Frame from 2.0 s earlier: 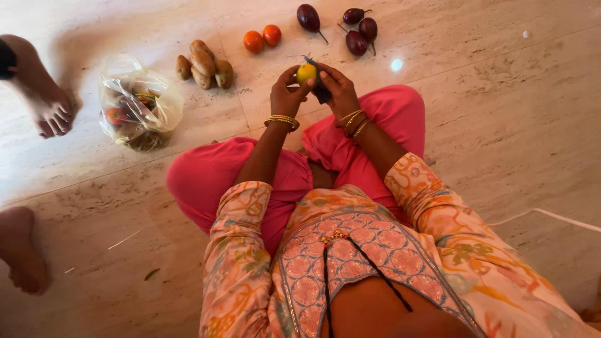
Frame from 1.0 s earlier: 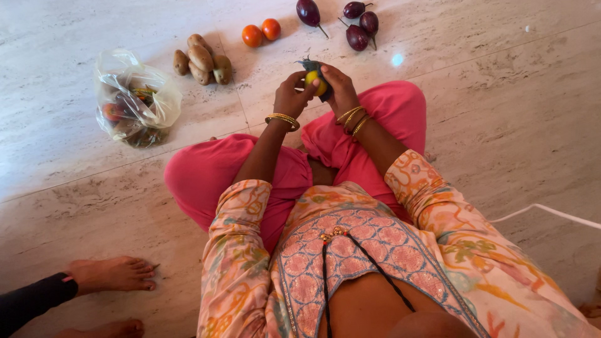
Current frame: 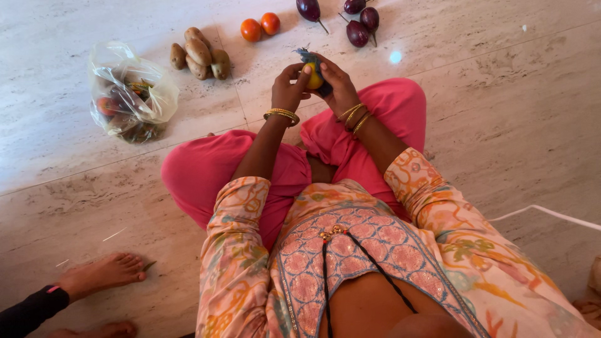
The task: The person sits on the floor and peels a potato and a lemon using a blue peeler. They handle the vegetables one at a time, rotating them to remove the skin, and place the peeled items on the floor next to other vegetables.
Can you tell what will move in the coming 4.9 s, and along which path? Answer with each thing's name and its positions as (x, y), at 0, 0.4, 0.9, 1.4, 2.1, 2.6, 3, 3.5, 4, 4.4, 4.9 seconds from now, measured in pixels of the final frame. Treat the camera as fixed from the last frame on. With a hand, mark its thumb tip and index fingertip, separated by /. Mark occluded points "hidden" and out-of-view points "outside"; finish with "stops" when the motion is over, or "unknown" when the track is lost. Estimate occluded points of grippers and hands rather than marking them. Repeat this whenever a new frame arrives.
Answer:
yellow-green lemon-like fruit: (313, 77) (306, 78) (304, 75) (299, 71) (298, 71) (309, 71) (298, 69) (311, 68) (317, 79) (317, 79) (297, 71)
left hand: (308, 68)/(305, 66) (298, 59)/(304, 72) (310, 72)/(305, 67) (305, 65)/(297, 64) (302, 66)/(297, 66) (312, 74)/(304, 59) (302, 64)/(299, 67) (316, 76)/(305, 54) (319, 86)/(318, 63) (322, 92)/(312, 68) (302, 78)/(290, 64)
right hand: (325, 65)/(312, 56) (318, 71)/(308, 60) (319, 71)/(309, 61) (314, 76)/(309, 58) (312, 77)/(306, 60) (324, 67)/(313, 55) (314, 78)/(310, 56) (325, 64)/(313, 51) (332, 63)/(316, 66) (331, 60)/(315, 61) (326, 75)/(309, 60)

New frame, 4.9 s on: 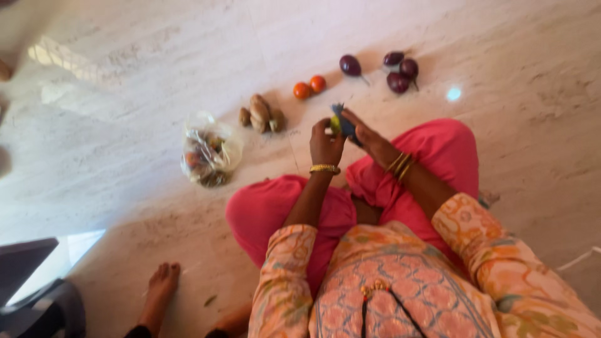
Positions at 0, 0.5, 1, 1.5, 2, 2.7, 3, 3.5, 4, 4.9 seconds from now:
yellow-green lemon-like fruit: (336, 124) (357, 135) (338, 133) (355, 131) (348, 134) (354, 136) (356, 136) (347, 133) (337, 130) (344, 131)
dark blue cloth scrubber: (346, 125) (362, 128) (345, 129) (364, 127) (353, 128) (346, 133) (360, 124) (344, 134) (349, 132) (353, 127)
left hand: (342, 130)/(330, 119) (366, 149)/(351, 126) (345, 142)/(332, 125) (360, 143)/(349, 121) (357, 148)/(347, 123) (347, 147)/(335, 123) (364, 149)/(353, 125) (349, 143)/(333, 122) (346, 141)/(331, 121) (353, 143)/(337, 124)
right hand: (362, 127)/(346, 114) (376, 122)/(354, 120) (356, 145)/(348, 120) (374, 123)/(355, 124) (354, 146)/(351, 118) (354, 152)/(350, 123) (366, 134)/(356, 119) (355, 147)/(348, 123) (355, 142)/(345, 123) (354, 139)/(350, 118)

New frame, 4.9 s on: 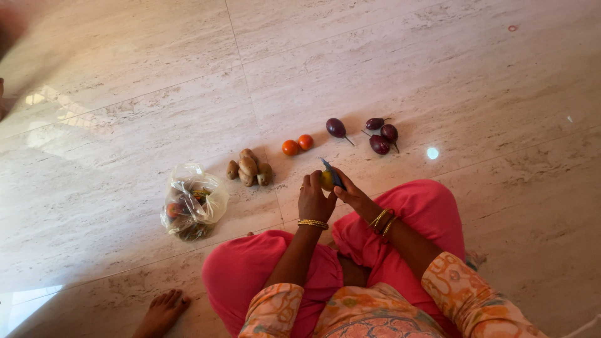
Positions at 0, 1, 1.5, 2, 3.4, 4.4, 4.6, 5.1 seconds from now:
yellow-green lemon-like fruit: (327, 179) (324, 182) (332, 179) (323, 175) (315, 175) (330, 174) stops
left hand: (335, 191)/(320, 172) (337, 189)/(321, 164) (345, 192)/(328, 160) (332, 181)/(323, 166) (325, 178)/(309, 166) (338, 179)/(330, 161) (332, 176)/(321, 163) (337, 173)/(326, 165)
right hand: (335, 187)/(332, 168) (336, 180)/(329, 170) (353, 164)/(334, 165) (336, 181)/(331, 159) (342, 172)/(325, 166) (350, 160)/(330, 161) (353, 160)/(333, 163) (347, 160)/(329, 163)

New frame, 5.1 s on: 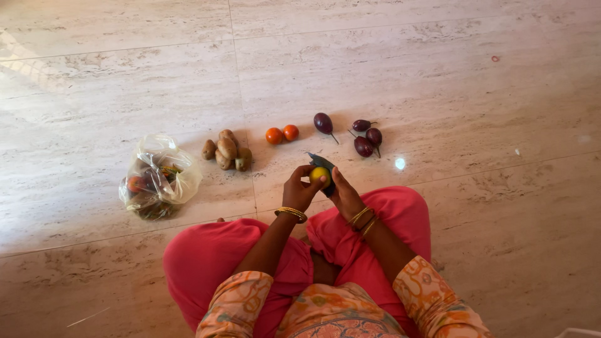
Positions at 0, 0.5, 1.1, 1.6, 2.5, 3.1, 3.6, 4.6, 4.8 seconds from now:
yellow-green lemon-like fruit: (319, 177) (308, 171) (312, 174) (294, 169) (283, 159) (276, 152) stops
dark blue cloth scrubber: (326, 172) (324, 173) (329, 173) (327, 172) (319, 179) (322, 177) (319, 183) (309, 188) (307, 191)
clear plastic bag of vegetables: (160, 178) (160, 178) (160, 178) (160, 178) (160, 178) (160, 178) (140, 180) (152, 223) (156, 224)
left hand: (324, 178)/(313, 168) (312, 169)/(302, 160) (322, 179)/(309, 159) (304, 170)/(288, 155) (278, 149)/(276, 143) (266, 147)/(263, 136) (164, 184)/(163, 183) (171, 223)/(142, 222) (156, 222)/(140, 226)
right hand: (337, 166)/(317, 166) (342, 163)/(319, 163) (342, 161)/(325, 162) (338, 161)/(328, 162) (330, 165)/(314, 169) (333, 162)/(321, 165) (326, 168)/(316, 172) (315, 173)/(304, 179) (312, 179)/(303, 186)

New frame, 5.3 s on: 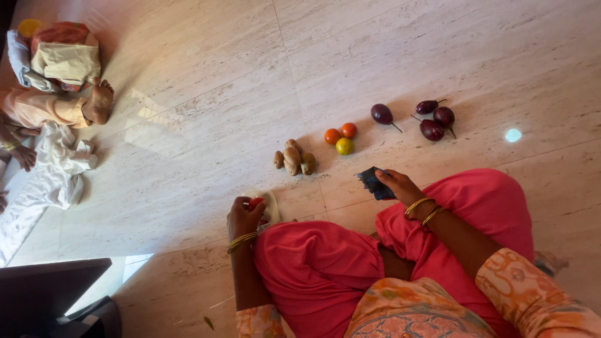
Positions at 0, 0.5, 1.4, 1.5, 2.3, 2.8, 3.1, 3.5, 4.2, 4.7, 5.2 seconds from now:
dark blue cloth scrubber: (377, 183) (371, 177) (369, 181) (363, 181) (376, 174) (373, 172) (383, 167) (375, 166) (377, 159) (379, 163) (376, 166)
small red tomato: (255, 204) (374, 189) (359, 187) (350, 184) (367, 174) (363, 165) (370, 165) (364, 159) (372, 164) stops
left hand: (264, 203)/(250, 202) (377, 185)/(369, 187) (362, 180)/(361, 178) (353, 177)/(352, 175) (377, 179)/(364, 171) (372, 164)/(358, 159) (381, 168)/(366, 159) (376, 163)/(363, 152) (384, 170)/(371, 153) (384, 170)/(374, 161) (381, 172)/(370, 159)
right hand: (379, 172)/(373, 179) (381, 168)/(368, 179) (381, 178)/(367, 175) (377, 181)/(363, 177) (387, 176)/(371, 169) (390, 175)/(377, 164) (396, 162)/(379, 157) (395, 162)/(376, 155) (403, 151)/(379, 151) (390, 168)/(383, 154) (392, 162)/(379, 158)

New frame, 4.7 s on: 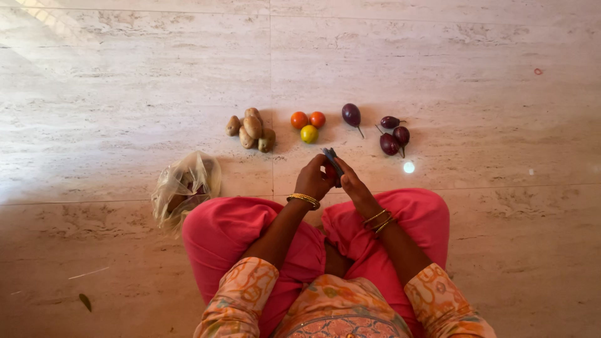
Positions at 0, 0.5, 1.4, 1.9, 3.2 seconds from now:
dark blue cloth scrubber: (333, 166) (332, 169) (339, 171) (346, 174) (336, 168)

